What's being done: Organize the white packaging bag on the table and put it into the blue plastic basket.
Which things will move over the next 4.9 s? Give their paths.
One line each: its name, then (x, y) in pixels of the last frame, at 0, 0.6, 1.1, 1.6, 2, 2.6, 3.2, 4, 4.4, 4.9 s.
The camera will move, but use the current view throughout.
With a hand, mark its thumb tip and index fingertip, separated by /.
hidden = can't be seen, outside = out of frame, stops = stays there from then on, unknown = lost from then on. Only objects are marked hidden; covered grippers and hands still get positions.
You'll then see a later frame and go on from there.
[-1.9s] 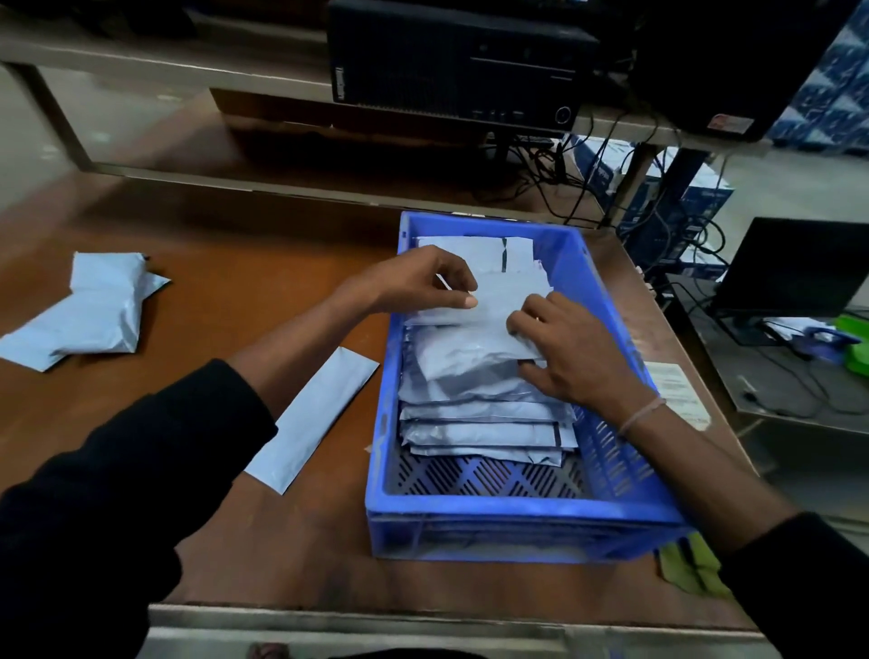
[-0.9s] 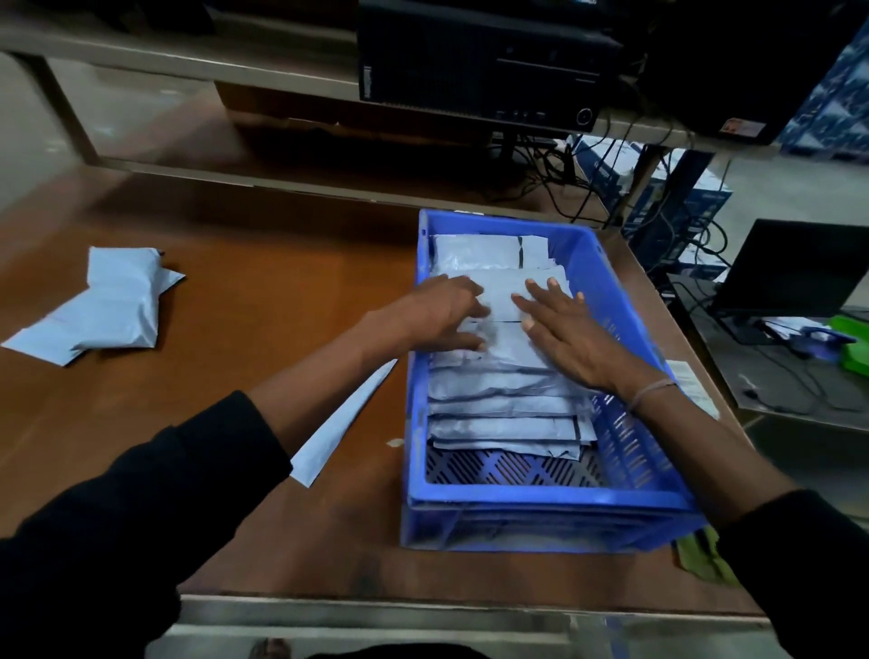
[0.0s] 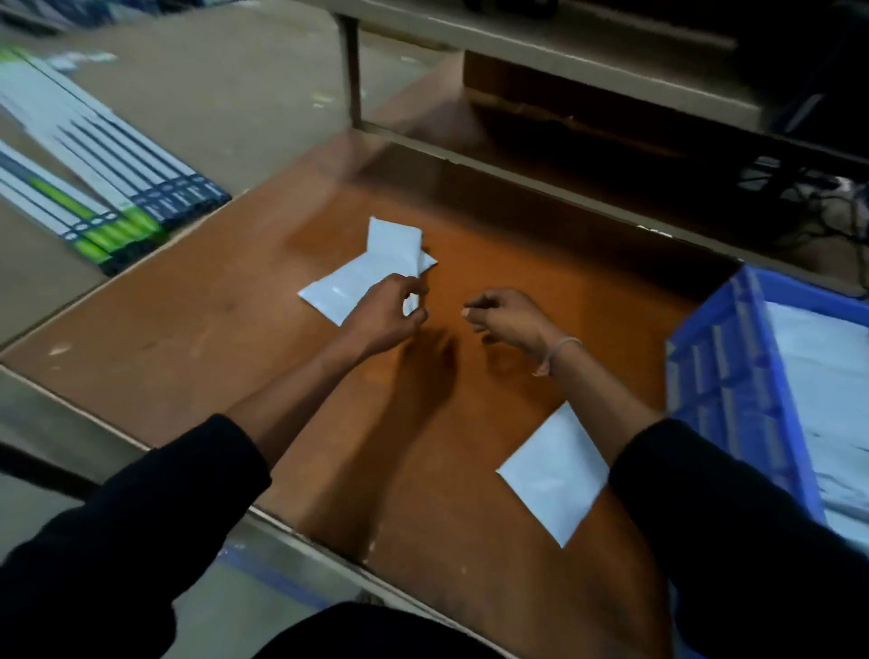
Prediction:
white packaging bag: (394, 255) (391, 273) (337, 269) (304, 288) (364, 284) (537, 266) (805, 320) (772, 358) (788, 356) outside
white packaging bag: (342, 288) (342, 288) (388, 258) (374, 282) (454, 283) (592, 314) outside outside outside outside
left hand: (425, 310)/(424, 289) (348, 276)/(344, 266) (331, 251)/(327, 251) (303, 265)/(284, 260) (354, 270)/(343, 256) (581, 308)/(548, 271) (856, 380)/(797, 328) (791, 351)/(764, 321) (801, 352)/(777, 313) outside
right hand: (464, 312)/(464, 310) (401, 300)/(406, 297) (395, 272)/(400, 282) (387, 279)/(401, 252) (463, 261)/(466, 245) (614, 301)/(652, 270) outside outside (840, 377)/(834, 346) outside

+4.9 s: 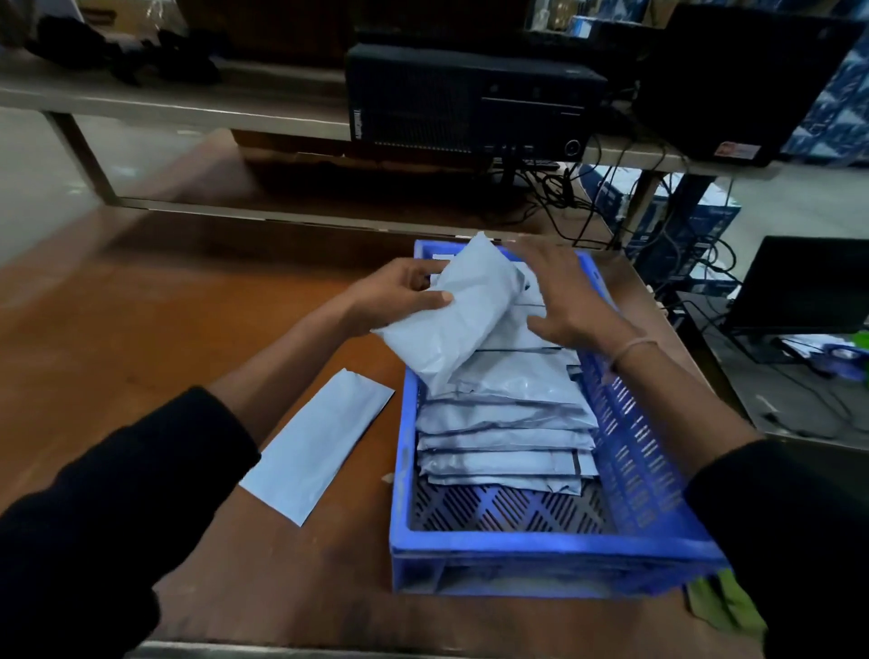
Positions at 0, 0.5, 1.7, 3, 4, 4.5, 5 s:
white packaging bag: (455, 310) (496, 317) (534, 333) stops
white packaging bag: (318, 444) (318, 444) (312, 445) (328, 328) (521, 369) (528, 374) (548, 408)
left hand: (452, 296)/(461, 273) (484, 299)/(488, 274) (314, 406)/(301, 384) (284, 332)/(269, 318) (490, 364)/(498, 336) (486, 371)/(494, 334) (432, 342)/(429, 311)
right hand: (526, 318)/(514, 249) (527, 342)/(531, 315) (336, 391)/(345, 362) (390, 275)/(429, 265) (545, 373)/(537, 346) (543, 376)/(533, 339) (614, 354)/(610, 317)

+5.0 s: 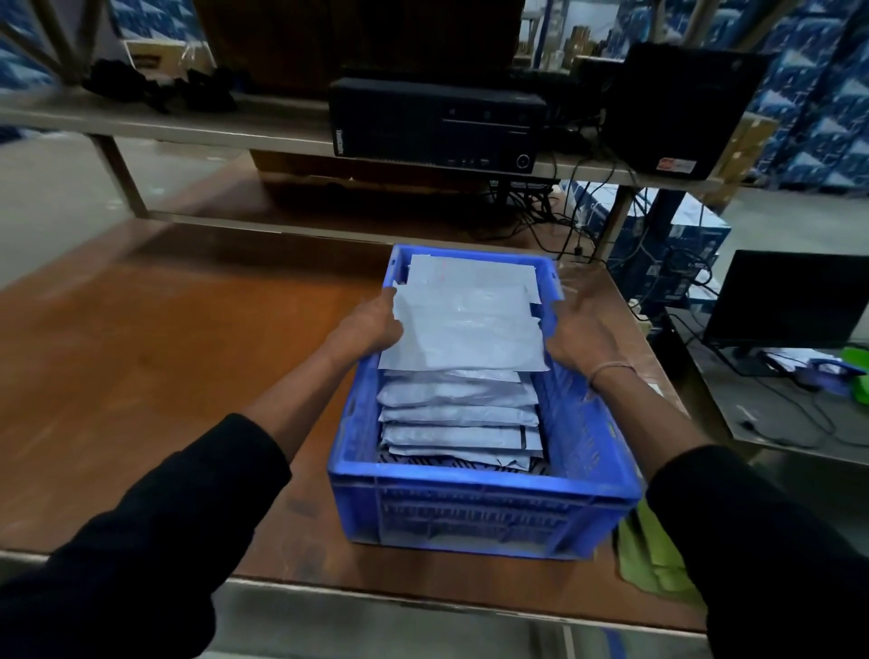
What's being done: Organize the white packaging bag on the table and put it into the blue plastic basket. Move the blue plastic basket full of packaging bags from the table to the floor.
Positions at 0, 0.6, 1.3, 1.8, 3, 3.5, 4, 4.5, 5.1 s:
left hand: (392, 323)/(394, 299) (371, 325)/(390, 308) (346, 400)/(379, 376) (615, 539)/(651, 502) outside outside outside outside outside
right hand: (555, 338)/(556, 307) (566, 334)/(562, 303) (679, 466)/(685, 401) outside outside outside outside outside outside

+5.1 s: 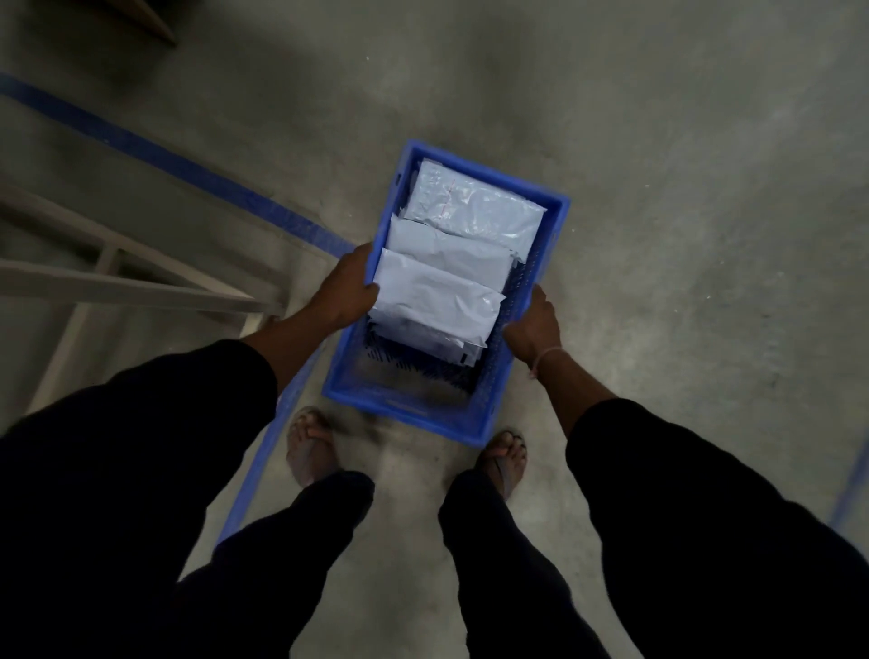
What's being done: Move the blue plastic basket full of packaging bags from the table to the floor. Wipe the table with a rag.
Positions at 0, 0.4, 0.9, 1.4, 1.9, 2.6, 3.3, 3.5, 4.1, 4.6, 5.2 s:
left hand: (373, 286)/(362, 247) (317, 333)/(288, 242) unknown
right hand: (508, 326)/(538, 290) (522, 350)/(566, 244) unknown

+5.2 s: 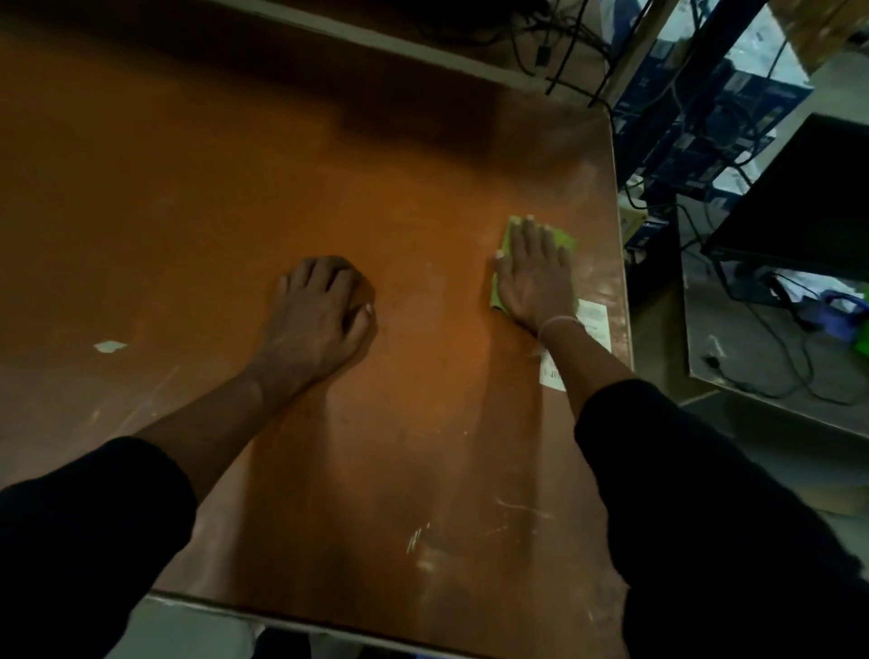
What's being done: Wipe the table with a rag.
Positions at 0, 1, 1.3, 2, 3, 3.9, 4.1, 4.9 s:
green rag: (532, 264) (528, 267) (513, 312) (408, 496) (350, 375) (419, 221) (404, 190) (368, 240)
left hand: (365, 306)/(352, 284) (364, 306)/(350, 284) (352, 318)/(347, 294) (220, 330)/(215, 304) (218, 329)/(218, 303) (207, 246)/(199, 231) stops
right hand: (504, 252)/(521, 224) (498, 256)/(515, 228) (487, 296)/(511, 265) (376, 476)/(417, 420) (322, 369)/(343, 320) (387, 206)/(413, 181) (373, 184)/(384, 155) (339, 226)/(360, 196)

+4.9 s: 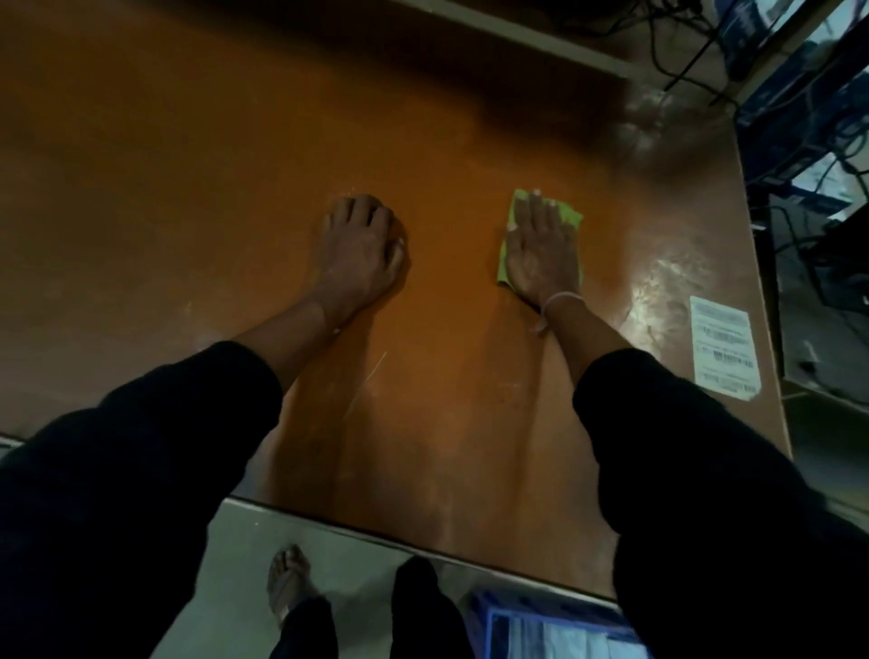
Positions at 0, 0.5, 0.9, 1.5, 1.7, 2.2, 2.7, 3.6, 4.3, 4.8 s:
green rag: (539, 240) (439, 340) (382, 444) (454, 395) (394, 351) (451, 243) (417, 173) (413, 194) (276, 331) (191, 391)
left hand: (399, 241)/(383, 223) (330, 252)/(321, 229) (320, 257)/(311, 239) (319, 258)/(311, 236) (311, 250)/(306, 226) (272, 189)/(261, 175) (277, 188)/(265, 173) (275, 188)/(264, 173) (138, 211)/(136, 191) (129, 214)/(127, 193)
right hand: (513, 226)/(526, 197) (414, 336)/(421, 288) (344, 441)/(356, 381) (418, 377)/(457, 335) (365, 353)/(376, 302) (417, 227)/(447, 201) (396, 164)/(399, 134) (388, 186)/(400, 157) (247, 328)/(257, 280) (166, 385)/(183, 329)

